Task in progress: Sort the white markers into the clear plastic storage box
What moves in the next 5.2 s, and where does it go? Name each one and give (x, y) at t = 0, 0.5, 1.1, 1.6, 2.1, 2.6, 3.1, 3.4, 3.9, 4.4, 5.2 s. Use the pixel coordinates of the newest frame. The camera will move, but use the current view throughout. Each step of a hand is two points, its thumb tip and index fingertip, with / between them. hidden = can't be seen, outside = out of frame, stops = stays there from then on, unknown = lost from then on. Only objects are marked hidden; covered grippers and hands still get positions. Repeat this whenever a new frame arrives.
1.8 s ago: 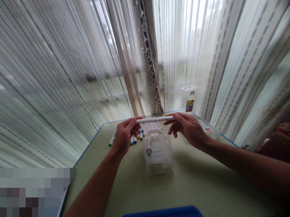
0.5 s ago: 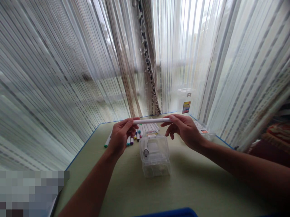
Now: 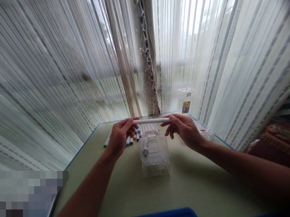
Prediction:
left hand: (135, 120)/(139, 119) (135, 120)/(140, 120) (136, 120)/(137, 121) (137, 121)/(139, 122) (144, 126)/(141, 122) (145, 129)/(145, 121) (139, 123)/(139, 120) (138, 121)/(138, 122) (141, 123)/(140, 122) (141, 123)/(141, 127) (145, 128)/(145, 121)
right hand: (168, 116)/(164, 121) (168, 115)/(164, 120) (168, 116)/(165, 120) (167, 117)/(165, 119) (165, 118)/(165, 120) (164, 121)/(162, 122) (165, 118)/(165, 117) (164, 119)/(164, 119) (166, 116)/(167, 125) (163, 120)/(163, 122) (161, 123)/(161, 123)

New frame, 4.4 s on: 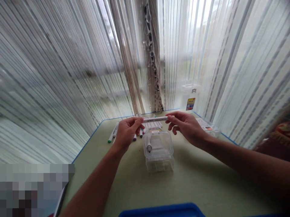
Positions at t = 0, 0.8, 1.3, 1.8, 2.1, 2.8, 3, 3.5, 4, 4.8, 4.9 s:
left hand: (145, 119)/(144, 123) (149, 125)/(149, 118) (149, 125)/(149, 118) (146, 123)/(146, 117) (146, 123)/(146, 117) (144, 123)/(144, 119) (145, 123)/(144, 121) (148, 124)/(145, 123) stops
right hand: (167, 117)/(167, 119) (165, 120)/(165, 119) (164, 120)/(163, 120) (165, 119)/(166, 122) (166, 119)/(166, 121) (167, 118)/(166, 119) (166, 120)/(165, 119) (164, 121)/(164, 120) stops

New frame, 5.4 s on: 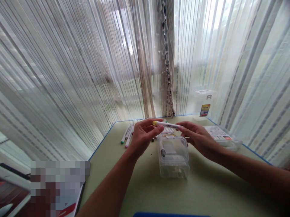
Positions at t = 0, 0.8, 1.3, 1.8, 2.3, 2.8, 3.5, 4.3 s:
left hand: (165, 128)/(164, 121) (159, 124)/(159, 120) (159, 126)/(159, 121) (160, 127)/(159, 126) (162, 128)/(161, 126) (162, 128)/(162, 127) (164, 129)/(161, 126) (164, 130)/(162, 127)

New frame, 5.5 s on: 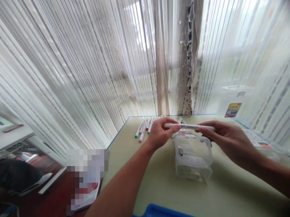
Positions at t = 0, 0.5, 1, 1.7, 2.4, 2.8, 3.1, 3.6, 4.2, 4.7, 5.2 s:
left hand: (183, 128)/(178, 126) (183, 127)/(179, 127) (182, 126)/(178, 126) (179, 123)/(176, 123) (181, 122)/(179, 122) (180, 121)/(180, 120) (179, 122)/(181, 119) (180, 122)/(180, 118) (177, 123)/(178, 118) (177, 123)/(177, 120) (179, 123)/(177, 121)
right hand: (199, 130)/(196, 129) (198, 131)/(196, 129) (198, 131)/(196, 130) (202, 127)/(199, 127) (197, 132)/(194, 131) (198, 131)/(195, 130) (197, 131)/(195, 131) (198, 130)/(195, 127) (199, 128)/(196, 124) (204, 123)/(200, 124) (202, 125)/(199, 126)

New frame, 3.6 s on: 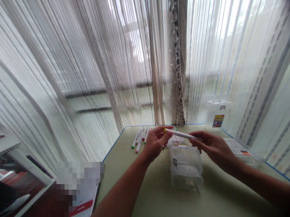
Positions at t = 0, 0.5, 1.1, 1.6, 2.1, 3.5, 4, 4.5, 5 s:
left hand: (175, 133)/(175, 128) (173, 133)/(173, 129) (172, 133)/(172, 130) (174, 133)/(173, 132) (173, 133)/(173, 131) (169, 130)/(169, 129) (168, 130)/(167, 131) (169, 129)/(168, 127) (170, 128)/(171, 127)
right hand: (191, 140)/(189, 137) (191, 138)/(189, 134) (195, 134)/(192, 134) (194, 135)/(191, 136) (191, 137)/(190, 135) (196, 133)/(193, 129) (195, 138)/(193, 134) (193, 133)/(191, 132) (193, 136)/(190, 133)

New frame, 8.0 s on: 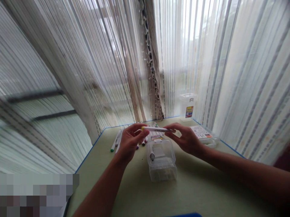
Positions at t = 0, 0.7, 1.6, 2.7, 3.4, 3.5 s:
left hand: (149, 132)/(147, 127) (150, 135)/(148, 129) (146, 131)/(145, 129) (152, 134)/(150, 131) (145, 126)/(147, 125) (143, 125)/(145, 125)

